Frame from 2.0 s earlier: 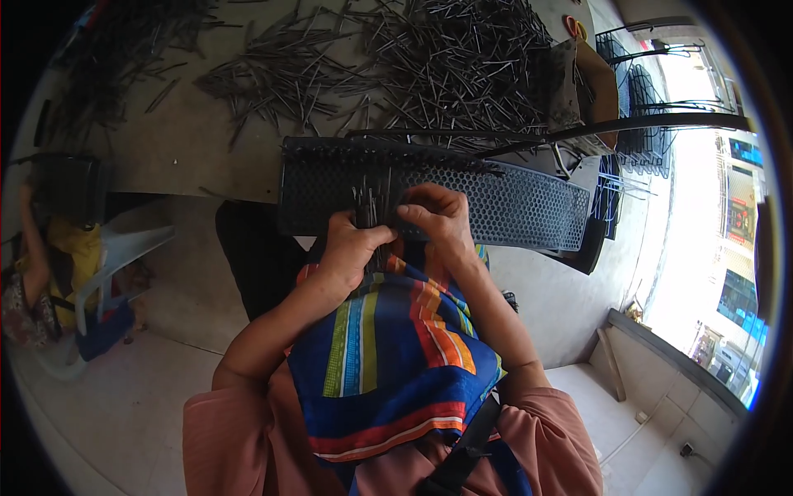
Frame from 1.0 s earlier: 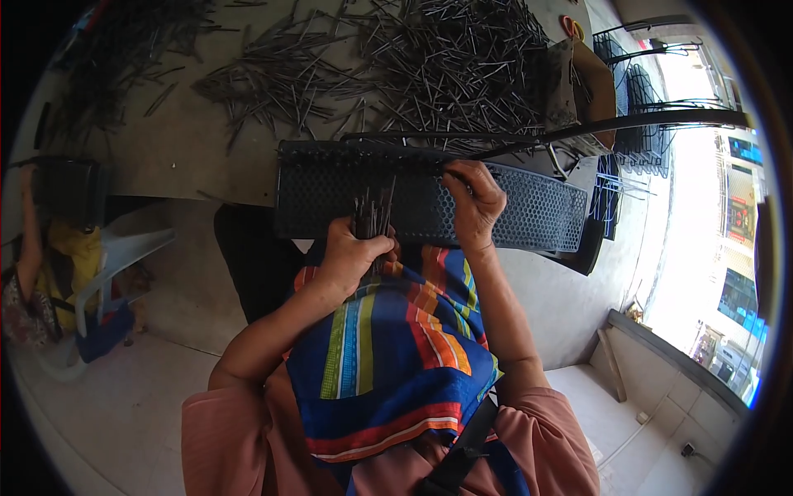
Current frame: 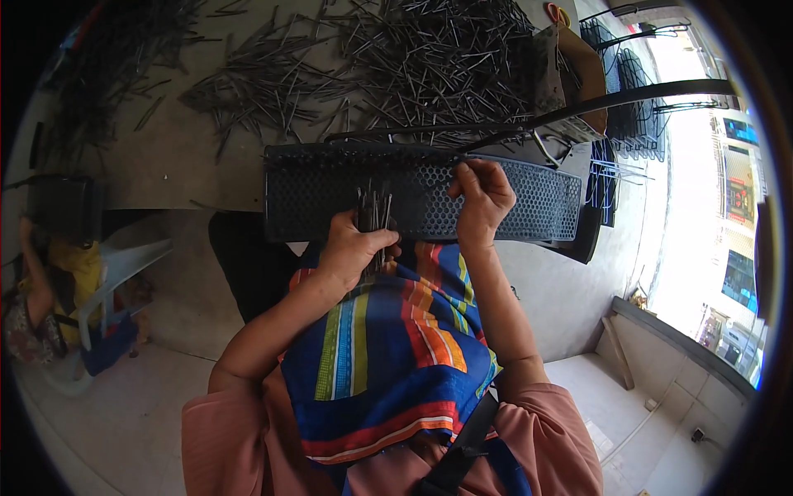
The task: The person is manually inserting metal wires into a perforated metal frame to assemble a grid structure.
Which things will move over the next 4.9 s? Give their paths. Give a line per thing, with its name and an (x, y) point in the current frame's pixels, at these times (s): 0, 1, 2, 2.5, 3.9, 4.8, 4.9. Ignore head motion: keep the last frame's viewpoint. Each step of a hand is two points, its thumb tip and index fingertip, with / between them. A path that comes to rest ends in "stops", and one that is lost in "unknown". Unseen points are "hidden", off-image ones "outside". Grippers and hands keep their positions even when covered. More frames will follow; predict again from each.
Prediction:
bundle of thin dark metal wires: (374, 222) (373, 219) (366, 230) (361, 231) (274, 242) stops
left hand: (394, 235)/(393, 230) (396, 230)/(396, 221) (386, 244)/(386, 234) (381, 242)/(381, 236) (294, 243)/(297, 235) stops
right hand: (458, 167)/(460, 165) (428, 201)/(429, 200) (458, 171)/(464, 164) (452, 175)/(456, 165) (305, 192)/(305, 194) (296, 166)/(291, 158) (297, 166)/(292, 158)

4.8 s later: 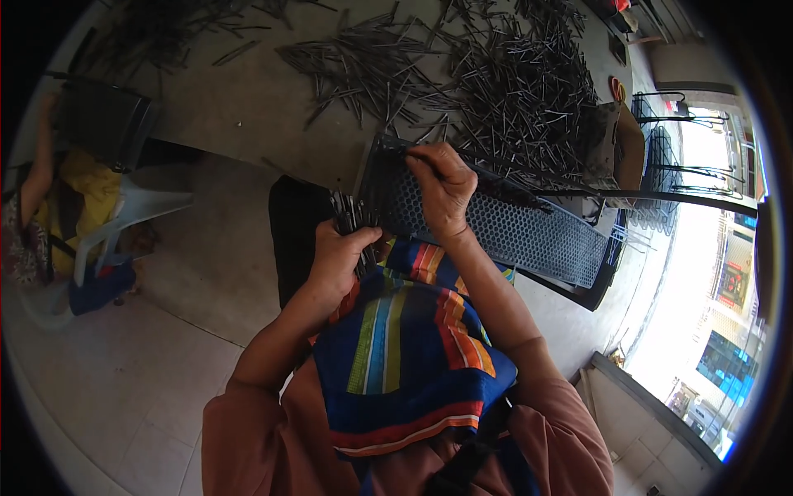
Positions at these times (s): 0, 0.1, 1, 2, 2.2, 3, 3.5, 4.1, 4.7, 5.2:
bundle of thin dark metal wires: (356, 223) (355, 223) (360, 225) (364, 223) (364, 220) (360, 228) (361, 223) (363, 221) (376, 220) (375, 218)
left hand: (377, 231)/(378, 227) (378, 230)/(380, 227) (387, 230)/(389, 221) (384, 229)/(386, 223) (382, 226)/(385, 221) (381, 227)/(386, 223) (383, 225)/(386, 222) (386, 224)/(388, 219) (396, 226)/(398, 221) (396, 224)/(399, 217)
right hand: (412, 162)/(412, 153) (413, 162)/(413, 153) (392, 206)/(393, 201) (430, 170)/(429, 161) (432, 172)/(431, 161) (420, 193)/(416, 183) (428, 182)/(427, 171) (413, 173)/(417, 165) (448, 170)/(451, 164) (433, 177)/(436, 169)

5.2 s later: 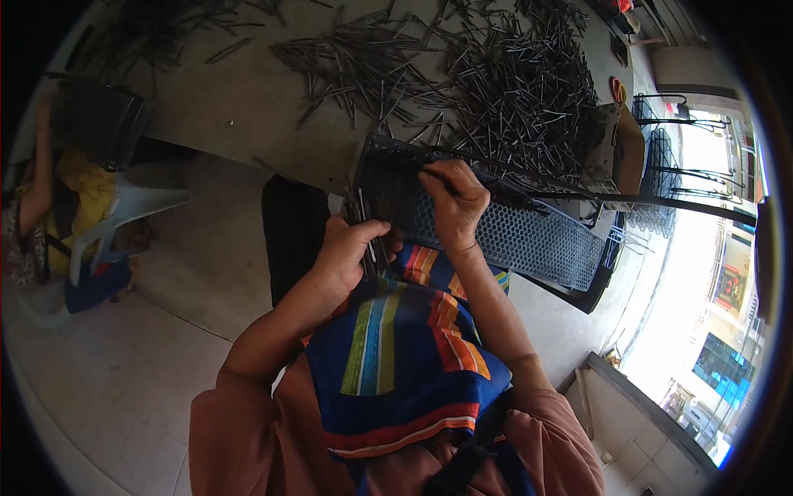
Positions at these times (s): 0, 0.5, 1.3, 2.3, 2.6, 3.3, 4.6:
bundle of thin dark metal wires: (365, 219) (365, 221) (377, 219) (369, 219) (369, 219) (372, 217) (384, 220)
left hand: (386, 226)/(390, 219) (383, 230)/(386, 221) (400, 228)/(401, 221) (388, 223)/(392, 223) (389, 221)/(391, 222) (391, 220)/(392, 219) (407, 228)/(410, 222)
right hand: (425, 178)/(428, 170) (421, 180)/(424, 168) (414, 202)/(413, 196) (451, 184)/(458, 175) (449, 185)/(456, 176) (446, 187)/(451, 180) (467, 181)/(468, 176)

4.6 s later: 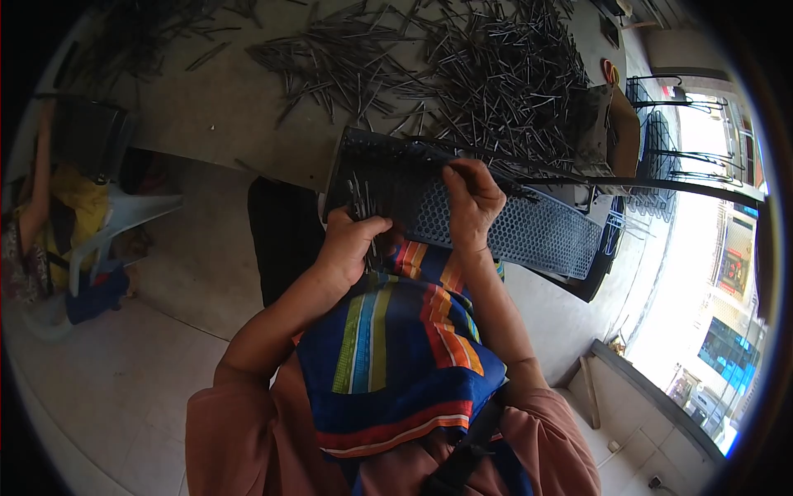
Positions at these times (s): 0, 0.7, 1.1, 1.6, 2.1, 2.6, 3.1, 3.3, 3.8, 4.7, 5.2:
bundle of thin dark metal wires: (365, 215) (367, 216) (385, 218) (384, 215) (386, 215) (386, 215) (386, 216) (397, 220) (392, 217) (389, 217) (380, 222)
left hand: (389, 221)/(393, 215) (389, 223)/(395, 213) (405, 233)/(410, 221) (406, 222)/(411, 216) (408, 220)/(411, 214) (409, 222)/(411, 213) (413, 224)/(413, 214) (419, 230)/(420, 219) (412, 228)/(418, 219) (411, 228)/(414, 220) (400, 233)/(403, 222)
right hand: (449, 170)/(450, 165) (439, 174)/(442, 168) (413, 208)/(413, 206) (463, 179)/(470, 174) (455, 180)/(463, 174) (451, 180)/(458, 172) (440, 195)/(446, 184) (419, 219)/(422, 209) (476, 183)/(481, 180) (461, 185)/(466, 177) (405, 213)/(406, 209)

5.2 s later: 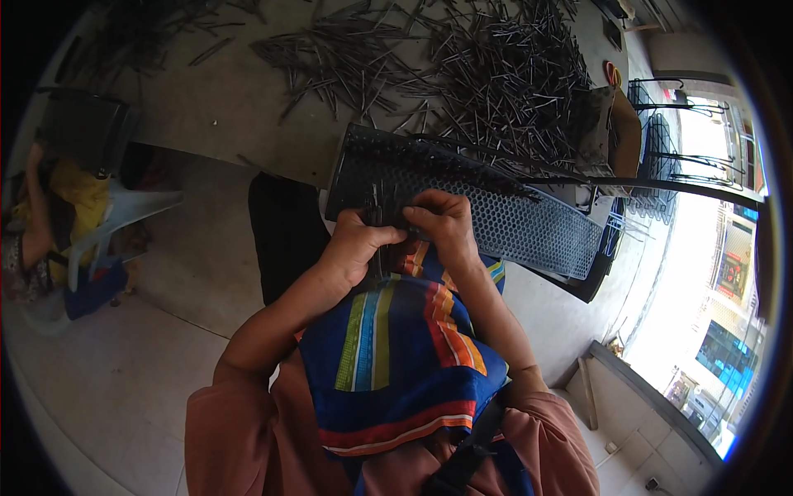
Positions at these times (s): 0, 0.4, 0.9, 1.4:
bundle of thin dark metal wires: (382, 219) (326, 219) stops
left hand: (401, 231)/(404, 219) (346, 223)/(352, 218) (341, 219)/(346, 212) (345, 216)/(351, 210)
right hand: (406, 211)/(407, 207) (383, 158)/(384, 152) (368, 159)/(368, 150) (356, 203)/(361, 201)

